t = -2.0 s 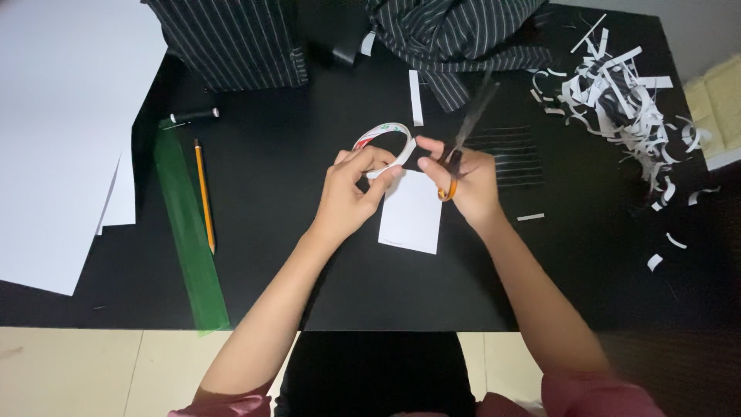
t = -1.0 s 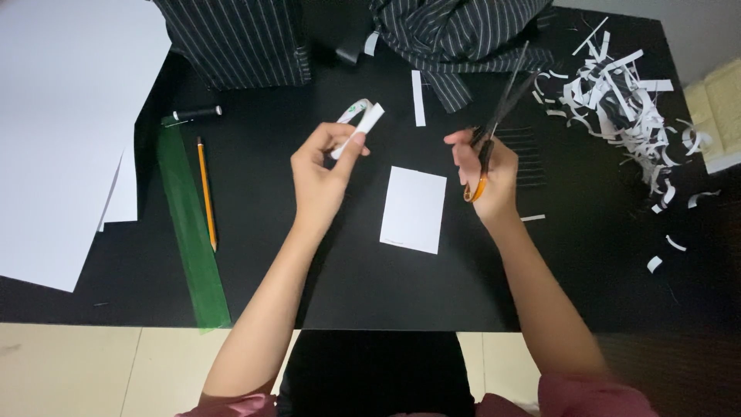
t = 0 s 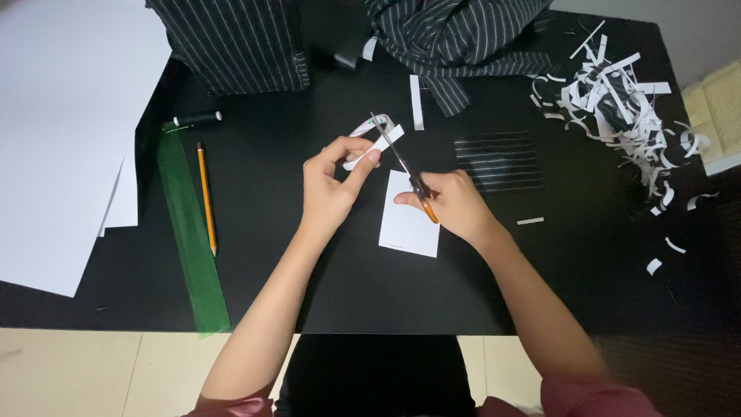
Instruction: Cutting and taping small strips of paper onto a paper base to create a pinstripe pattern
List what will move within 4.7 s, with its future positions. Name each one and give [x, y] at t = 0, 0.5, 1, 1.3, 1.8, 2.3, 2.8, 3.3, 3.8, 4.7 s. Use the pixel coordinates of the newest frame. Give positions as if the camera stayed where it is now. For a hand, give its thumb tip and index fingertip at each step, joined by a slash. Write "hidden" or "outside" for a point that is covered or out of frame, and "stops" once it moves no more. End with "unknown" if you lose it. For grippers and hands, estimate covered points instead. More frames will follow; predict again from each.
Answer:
roll of double-sided tape: [366, 139] [337, 128] [321, 135] stops
orange-handled scissors: [406, 169] [440, 141] [421, 163] [409, 177] [406, 176] [420, 171] [394, 178] [394, 179] [395, 180] [453, 136]
small piece of white tape: [396, 133] [431, 102] [397, 144] [377, 168] [374, 164] [353, 139] [371, 144] [375, 147] [375, 148] [393, 182]
left hand: [379, 152]/[380, 150] [354, 144]/[351, 146] [348, 143]/[357, 139] [375, 173]/[374, 164] [372, 161]/[372, 160] [352, 142]/[349, 137] [370, 152]/[334, 100] [373, 155]/[339, 106] [374, 158]/[341, 104] [376, 188]/[392, 135]
right hand: [398, 200]/[425, 207] [418, 177]/[462, 179] [441, 178]/[443, 132] [440, 186]/[432, 152] [432, 188]/[426, 156] [400, 203]/[409, 203] [383, 211]/[401, 218] [381, 207]/[401, 222] [382, 213]/[404, 221] [438, 159]/[438, 149]

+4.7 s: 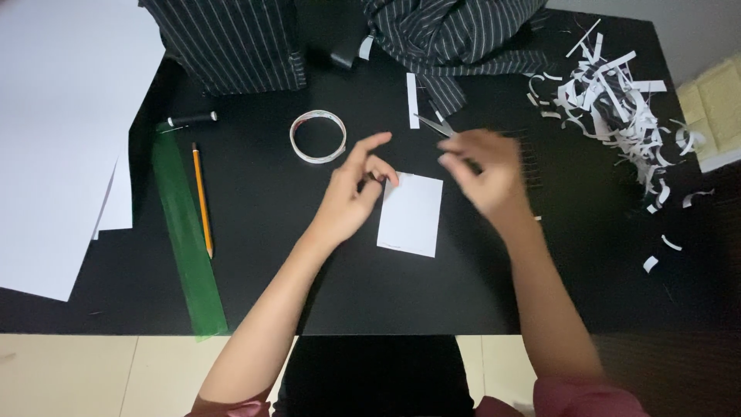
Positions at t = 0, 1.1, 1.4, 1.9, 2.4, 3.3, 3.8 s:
left hand: [375, 188]/[390, 134] [389, 215]/[371, 197] [389, 214]/[371, 196] [389, 213]/[385, 187] [387, 215]/[386, 190] [386, 184]/[379, 173] [398, 213]/[390, 170]
right hand: [436, 158]/[437, 148] [395, 172]/[383, 144] [394, 172]/[381, 145] [395, 173]/[384, 148] [398, 164]/[395, 143] [443, 115]/[444, 119] [426, 169]/[425, 154]

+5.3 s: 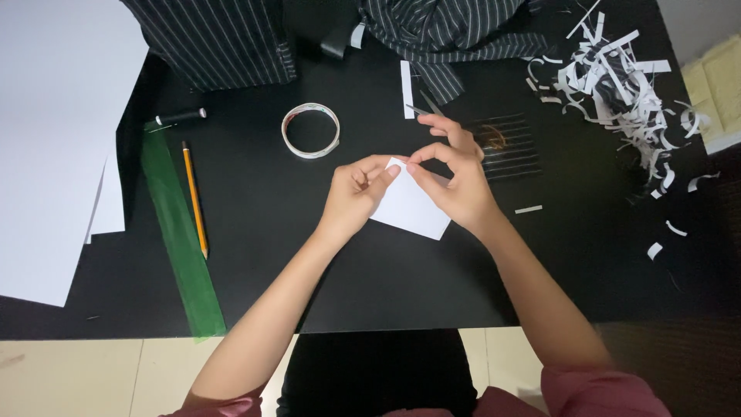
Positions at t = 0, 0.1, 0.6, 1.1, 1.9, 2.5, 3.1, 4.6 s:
small white paper card: [412, 202] [413, 201] [413, 200] [412, 198] [411, 176] [415, 181] [413, 176] [409, 126]
left hand: [400, 168]/[409, 161] [399, 169]/[410, 163] [401, 170]/[411, 161] [397, 165]/[409, 159] [377, 156]/[380, 157] [385, 156]/[386, 150] [381, 155]/[379, 149] [367, 146]/[372, 129]
right hand: [410, 167]/[412, 166] [409, 164]/[411, 164] [405, 163]/[407, 162] [418, 154]/[411, 159] [427, 147]/[426, 144] [432, 151]/[428, 150] [436, 149]/[445, 122] [456, 126]/[461, 126]

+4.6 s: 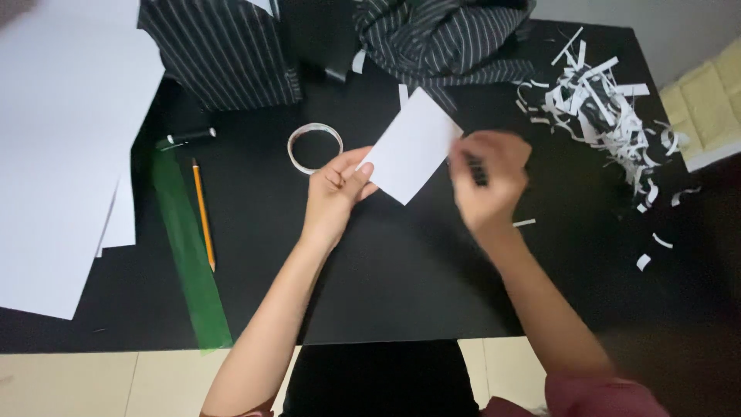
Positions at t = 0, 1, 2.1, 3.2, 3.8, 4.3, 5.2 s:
small white paper card: [410, 146] [406, 135] [397, 145] [401, 180] [408, 159] [407, 161] [387, 164]
curled white tape backing strip: hidden hidden [584, 111] [508, 152] stops
left hand: [371, 164]/[375, 148] [392, 184]/[403, 171] [358, 162]/[359, 157] [392, 181]/[392, 164] [392, 181]/[401, 173] [394, 184]/[403, 176] [367, 166]/[365, 153]
right hand: [453, 145]/[458, 145] [402, 173]/[398, 174] [577, 102]/[572, 100] [419, 158]/[421, 147] [401, 172]/[400, 171] [402, 175]/[401, 174] [541, 107]/[536, 111]

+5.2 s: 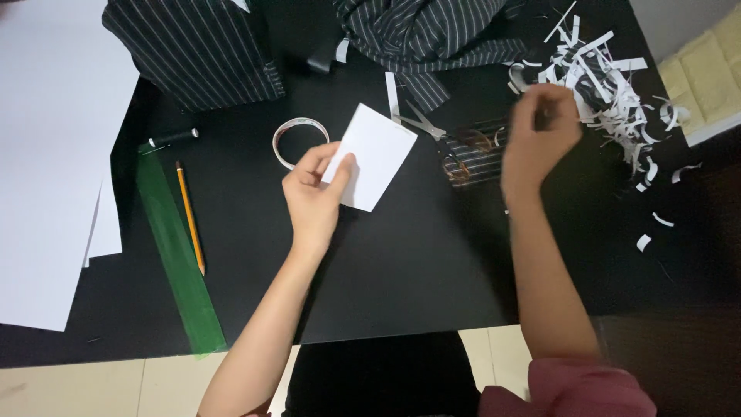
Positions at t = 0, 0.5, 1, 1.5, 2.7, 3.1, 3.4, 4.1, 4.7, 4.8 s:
small white paper card: [370, 156] [373, 155] [397, 174] [397, 180] [396, 169] [377, 151] [383, 154] [406, 184] [404, 153] [403, 154]
curled white tape backing strip: [518, 79] [511, 148] stops
left hand: [350, 160]/[348, 146] [349, 160]/[340, 143] [368, 167]/[371, 153] [359, 168]/[358, 156] [365, 169]/[371, 168] [326, 151]/[328, 141] [335, 150]/[337, 141] [383, 177]/[380, 163] [383, 176]/[390, 170] [381, 178]/[389, 170]
right hand: [530, 88]/[524, 92] [575, 82]/[567, 79] [424, 135]/[422, 129] [441, 120]/[440, 114] [426, 148]/[427, 150] [606, 86]/[583, 98] [541, 90]/[519, 93] [409, 147]/[398, 150] [390, 167]/[384, 168] [391, 166]/[386, 169]

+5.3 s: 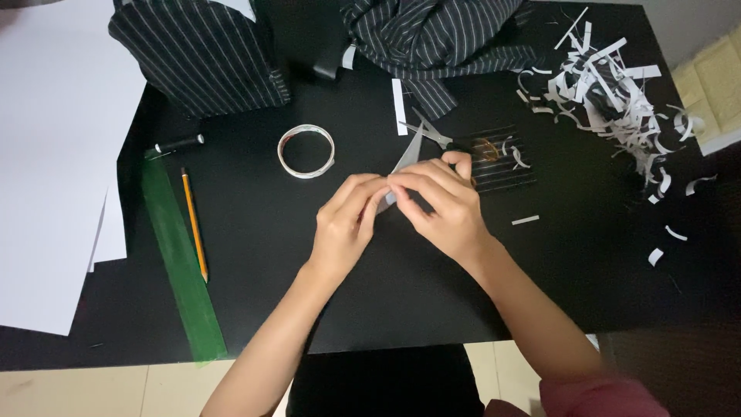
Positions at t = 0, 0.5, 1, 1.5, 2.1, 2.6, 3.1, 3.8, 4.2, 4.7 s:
small white paper card: [404, 166] [402, 165] [406, 163] [406, 155] [408, 165] [396, 176] [399, 163] [384, 164] [396, 169] [407, 193]
left hand: [386, 188]/[393, 185] [388, 196]/[400, 189] [357, 171]/[358, 162] [346, 168]/[351, 159] [335, 158]/[360, 153] [394, 186]/[391, 174] [388, 189]/[398, 183] [353, 171]/[351, 164] [364, 179]/[358, 153] [390, 190]/[388, 162]
right hand: [396, 181]/[389, 181] [397, 182]/[392, 187] [535, 108]/[530, 107] [644, 107]/[636, 100] [431, 145]/[436, 145] [396, 178]/[394, 173] [399, 180]/[394, 182] [593, 102]/[582, 100] [614, 106]/[611, 101] [415, 165]/[417, 147]

